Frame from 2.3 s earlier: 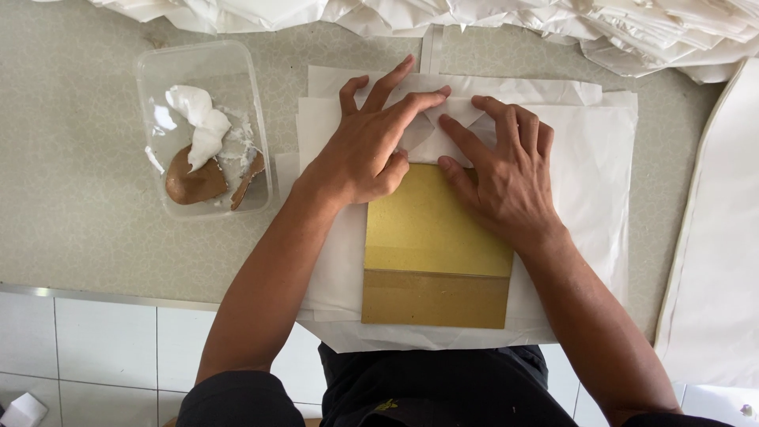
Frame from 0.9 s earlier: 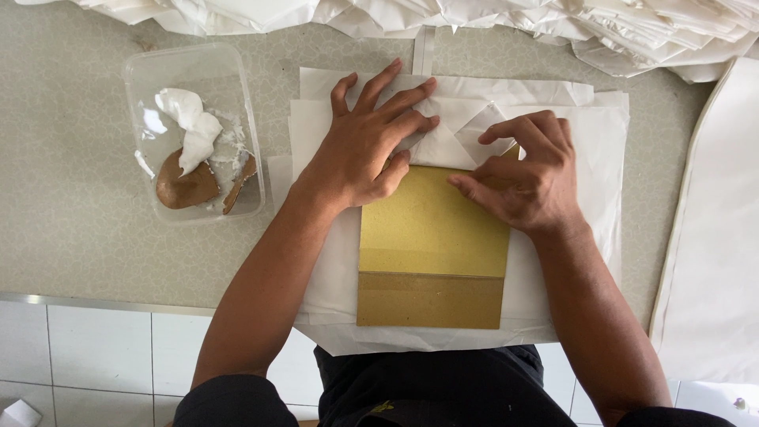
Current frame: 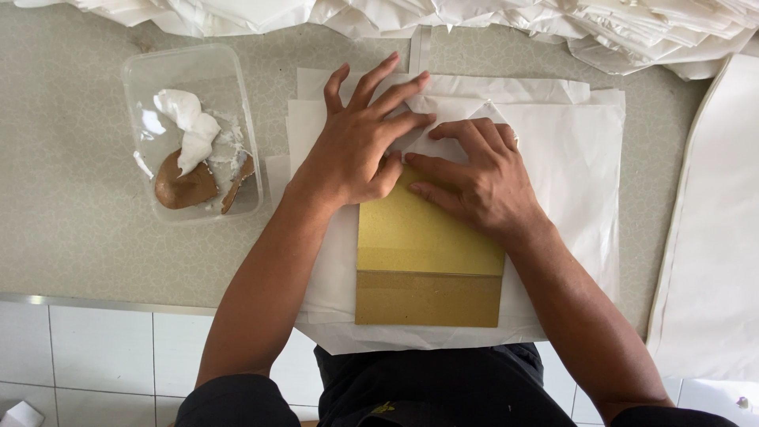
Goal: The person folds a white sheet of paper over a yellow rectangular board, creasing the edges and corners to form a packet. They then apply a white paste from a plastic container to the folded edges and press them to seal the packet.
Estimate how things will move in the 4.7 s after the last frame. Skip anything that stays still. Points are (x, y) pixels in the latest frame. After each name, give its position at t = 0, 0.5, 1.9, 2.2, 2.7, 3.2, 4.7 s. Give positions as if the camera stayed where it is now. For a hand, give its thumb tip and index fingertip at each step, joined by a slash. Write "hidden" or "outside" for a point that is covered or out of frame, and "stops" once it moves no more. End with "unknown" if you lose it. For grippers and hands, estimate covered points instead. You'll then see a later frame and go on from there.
white paper packet: (436, 130) (430, 136) (431, 136) (434, 141) (436, 127) (428, 127) (405, 131)
left hand: (395, 160)/(430, 123) (405, 165)/(427, 118) (402, 164)/(422, 135) (404, 157)/(424, 135) (413, 120)/(417, 120) (404, 105)/(410, 102) (397, 115)/(398, 128)
right hand: (411, 181)/(412, 161) (414, 178)/(423, 139) (425, 160)/(441, 129) (423, 166)/(437, 126) (473, 122)/(462, 125) (451, 112)/(476, 111) (415, 88)/(417, 82)

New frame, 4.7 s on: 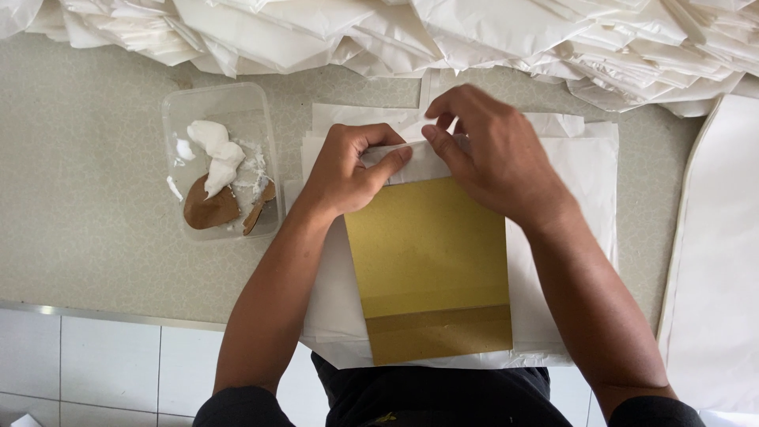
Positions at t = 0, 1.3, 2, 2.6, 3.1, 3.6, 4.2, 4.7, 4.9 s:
white paper packet: (417, 164) (398, 177) (401, 151) (408, 155) (414, 138) stops
yellow folding board: (432, 268) (426, 290) (480, 287) (504, 285) (507, 245) (504, 247) (502, 256) stops
left hand: (410, 149)/(411, 161) (349, 104)/(340, 122) (322, 83)/(325, 77) (310, 96)/(329, 76) (329, 87)/(330, 119) (328, 91)/(326, 126) (348, 102)/(343, 119) (353, 102)/(346, 119) (354, 104)/(347, 120)
right hand: (428, 126)/(429, 120) (473, 271)/(482, 271) (496, 211)/(503, 177) (527, 213)/(526, 184) (535, 171)/(541, 165) (497, 174)/(534, 166) (482, 171)/(509, 123) (475, 176)/(511, 137) (468, 171)/(503, 122)

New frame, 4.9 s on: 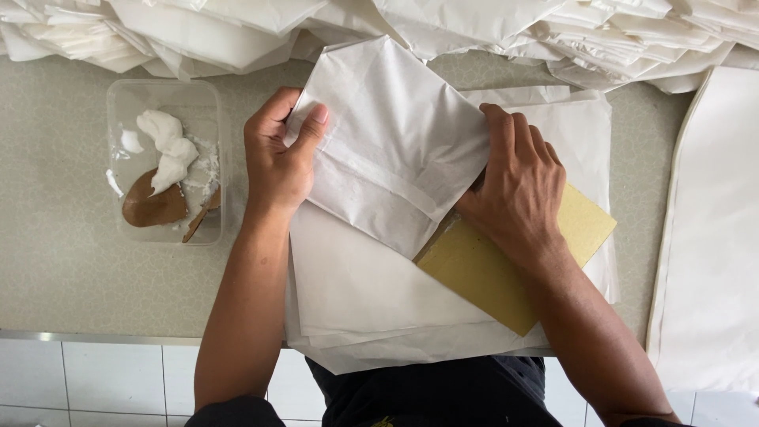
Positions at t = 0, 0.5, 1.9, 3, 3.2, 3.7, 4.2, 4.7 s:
white paper packet: (389, 142) (391, 144) (385, 148) (386, 144) (386, 144) (107, 108) (420, 149) (430, 211)
yellow folding board: (492, 261) (493, 266) (487, 267) (486, 249) (488, 249) (503, 227) (481, 266) (528, 270)
left hand: (323, 106)/(318, 123) (323, 105)/(320, 119) (297, 96)/(294, 122) (292, 94)/(285, 122) (287, 96)/(279, 120) outside (327, 91)/(318, 119) (389, 138)/(372, 170)
right hand: (451, 167)/(485, 114) (425, 168)/(486, 120) (444, 198)/(436, 204) (488, 149)/(503, 122) (524, 138)/(511, 143) (625, 187)/(606, 180) (567, 188)/(530, 142) (534, 113)/(495, 90)

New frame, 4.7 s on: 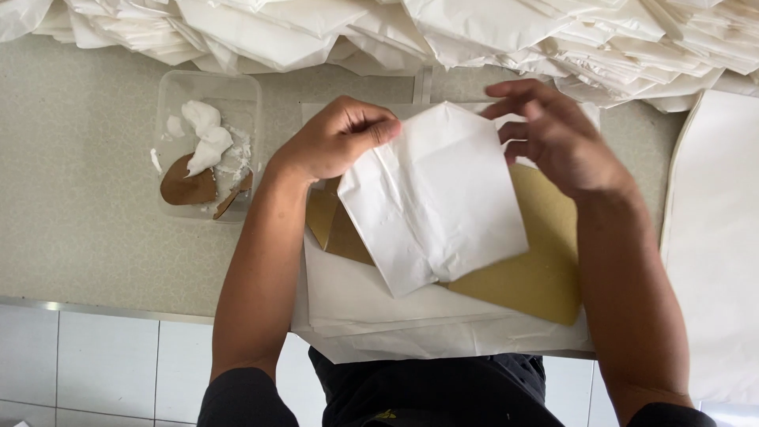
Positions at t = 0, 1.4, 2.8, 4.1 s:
left hand: (400, 129)/(384, 156) (387, 128)/(388, 115) stops
right hand: (526, 110)/(494, 95) (492, 121)/(491, 109) (472, 126)/(473, 132) (481, 117)/(477, 125)

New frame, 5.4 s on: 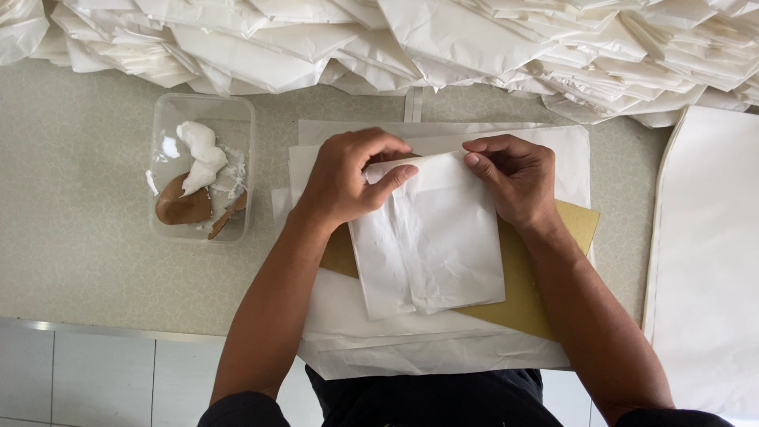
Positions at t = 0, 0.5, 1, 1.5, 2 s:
white paper packet: (429, 234) (403, 131) (411, 133) (405, 129) (416, 133)
left hand: (414, 168)/(408, 152) (303, 93)/(312, 105) (313, 105)/(319, 103) (309, 110)/(315, 102) (314, 123)/(314, 112)
right hand: (470, 153)/(472, 147) (501, 136)/(491, 136) (516, 140)/(501, 150) (485, 149)/(505, 139) (501, 146)/(521, 160)

